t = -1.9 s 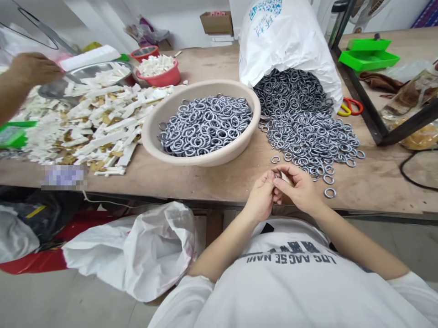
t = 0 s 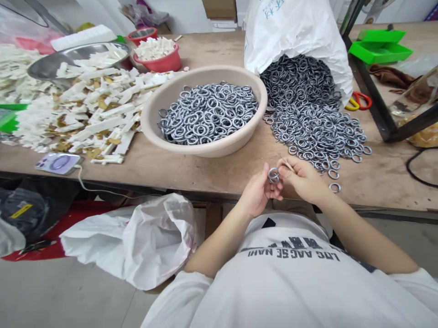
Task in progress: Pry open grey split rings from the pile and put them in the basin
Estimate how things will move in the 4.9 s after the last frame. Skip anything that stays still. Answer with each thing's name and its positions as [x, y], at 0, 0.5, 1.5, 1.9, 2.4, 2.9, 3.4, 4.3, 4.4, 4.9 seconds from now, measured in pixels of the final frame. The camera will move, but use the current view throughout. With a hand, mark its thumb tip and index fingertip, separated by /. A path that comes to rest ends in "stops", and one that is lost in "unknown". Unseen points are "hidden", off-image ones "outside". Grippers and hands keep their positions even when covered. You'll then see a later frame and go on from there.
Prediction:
small knife with white handle: [288, 166] [287, 166] [291, 146] [291, 170] [285, 175] [303, 150] [291, 158] [294, 161] [290, 169] [289, 163]
first handful of grey rings: [272, 176] [283, 183] [267, 177] [281, 168] [281, 171] [275, 177] [273, 172] [280, 174] [278, 173] [283, 178]
left hand: [269, 163]/[279, 177] [286, 171]/[285, 182] [269, 168]/[272, 163] [280, 162]/[280, 174] [280, 162]/[278, 177] [278, 170]/[277, 183] [272, 161]/[275, 164] [279, 164]/[279, 181] [279, 164]/[277, 181] [284, 169]/[279, 184]
right hand: [281, 164]/[280, 171] [283, 171]/[282, 173] [292, 148]/[297, 149] [284, 173]/[285, 171] [285, 181]/[292, 185] [294, 152]/[302, 156] [283, 162]/[283, 172] [286, 170]/[285, 169] [286, 173]/[289, 178] [291, 165]/[300, 175]

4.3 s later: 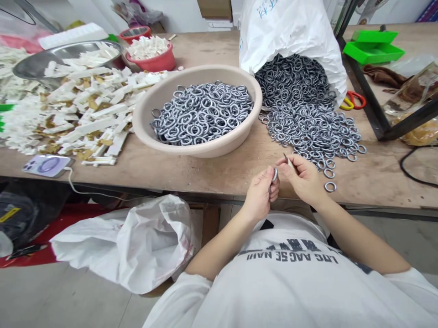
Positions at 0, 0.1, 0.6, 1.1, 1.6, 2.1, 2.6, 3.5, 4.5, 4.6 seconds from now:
small knife with white handle: [288, 161] [284, 169] [283, 163] [291, 149] [308, 148] [295, 165] [306, 166] [311, 167] [303, 169] [309, 169]
first handful of grey rings: [274, 174] [273, 173] [277, 178] [257, 177] [270, 174] [283, 170] [290, 182] [293, 184] [288, 186] [292, 187]
left hand: [273, 165]/[273, 181] [273, 164]/[272, 181] [278, 169]/[274, 185] [258, 165]/[263, 165] [280, 157]/[280, 162] [288, 160]/[284, 172] [301, 166]/[290, 177] [304, 170]/[292, 180] stops
right hand: [280, 170]/[279, 169] [280, 174]/[283, 178] [286, 165]/[295, 175] [291, 152]/[297, 151] [294, 144]/[294, 152] [288, 166]/[285, 159] [297, 170]/[298, 164] [303, 169]/[298, 168] [297, 176]/[294, 167] [303, 169]/[297, 171]

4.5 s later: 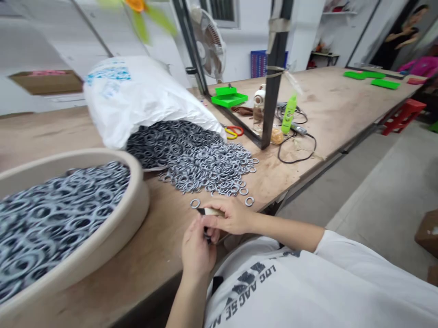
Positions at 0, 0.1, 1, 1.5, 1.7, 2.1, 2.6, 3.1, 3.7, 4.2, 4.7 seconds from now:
small knife with white handle: [209, 211] [214, 208] [208, 226] [216, 264] [236, 262] [225, 209] [218, 204] [197, 208] [204, 200] [204, 204] [222, 204]
first handful of grey rings: [207, 235] [211, 233] [202, 227] [141, 289] [176, 317] [208, 318] outside [208, 322] hidden hidden hidden
left hand: [207, 213]/[209, 225] [208, 214]/[211, 226] [197, 219]/[205, 231] [139, 281]/[156, 272] [174, 309]/[185, 294] [208, 323]/[217, 306] outside/[135, 321] [207, 320]/[216, 312] outside/[228, 322] [5, 214]/[37, 208] outside
right hand: [203, 223]/[202, 215] [205, 214]/[208, 215] [208, 231]/[222, 227] [216, 282]/[221, 269] [237, 276]/[243, 264] [221, 219]/[218, 219] [210, 213]/[213, 209] [200, 208]/[200, 202] [201, 204]/[199, 200] [200, 208]/[198, 203] [223, 205]/[215, 199]

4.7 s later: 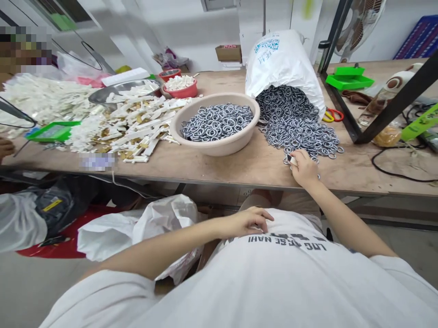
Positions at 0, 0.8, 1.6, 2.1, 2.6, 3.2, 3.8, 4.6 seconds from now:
small knife with white handle: [292, 160] [294, 157] [286, 148] [278, 159] [287, 155] [285, 150] [276, 156] [280, 157]
second handful of grey rings: hidden hidden [276, 156] [276, 158] [266, 159] [278, 152] [268, 156] [255, 163]
left hand: [267, 233]/[271, 231] [251, 213]/[258, 204] [274, 150]/[276, 164] [273, 153]/[274, 166] [266, 152]/[270, 154] [276, 148]/[278, 158] [268, 149]/[269, 163] [256, 153]/[260, 152]
right hand: [292, 161]/[289, 154] [290, 159]/[289, 154] [279, 149]/[279, 157] [276, 163]/[283, 169] [286, 159]/[291, 156] [276, 149]/[277, 154] [274, 158]/[277, 162] [282, 159]/[286, 159]

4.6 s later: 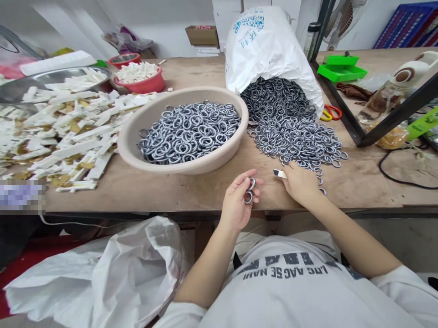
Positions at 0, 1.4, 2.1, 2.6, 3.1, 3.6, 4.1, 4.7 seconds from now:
small knife with white handle: [279, 173] [284, 162] [281, 175] [284, 180] [280, 177] [272, 189] [294, 164] [292, 170]
second handful of grey rings: [250, 190] [273, 205] [267, 195] [268, 195] [268, 191] [268, 190] [255, 195] [272, 181]
left hand: [251, 178]/[254, 173] [271, 193]/[273, 209] [265, 177]/[276, 192] [261, 179]/[273, 194] [267, 182]/[270, 196] [268, 185]/[270, 198] [258, 180]/[263, 179] [278, 177]/[279, 181]
right hand: [282, 175]/[287, 175] [281, 167]/[288, 173] [272, 179]/[272, 184] [272, 187]/[269, 188] [271, 185]/[269, 182] [273, 188]/[284, 194] [291, 169]/[296, 169] [281, 169]/[284, 175]

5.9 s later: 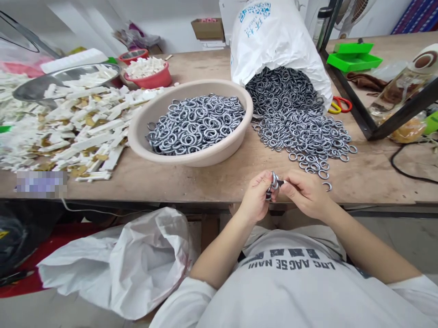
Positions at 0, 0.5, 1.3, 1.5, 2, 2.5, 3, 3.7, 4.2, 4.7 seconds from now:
small knife with white handle: [281, 182] [284, 173] [283, 185] [288, 180] [288, 180] [276, 192] [295, 158] [286, 179] [294, 191] [293, 186]
second handful of grey rings: [273, 184] [279, 193] [275, 190] [278, 191] [276, 193] [273, 188] [281, 199] [275, 186] [277, 196] [277, 189]
left hand: [273, 171]/[273, 185] [278, 178]/[279, 193] [273, 177]/[277, 192] [276, 178]/[281, 189] [273, 175]/[279, 189] [267, 171]/[270, 189] [274, 178]/[275, 198] [273, 167]/[276, 174] [281, 180]/[281, 187] [280, 176]/[283, 186]
right hand: [282, 186]/[284, 192] [285, 178]/[293, 188] [283, 187]/[294, 191] [278, 190]/[276, 179] [277, 184]/[276, 181] [275, 197]/[287, 199] [288, 167]/[296, 178] [279, 184]/[278, 181] [281, 195]/[277, 181] [281, 190]/[280, 179]

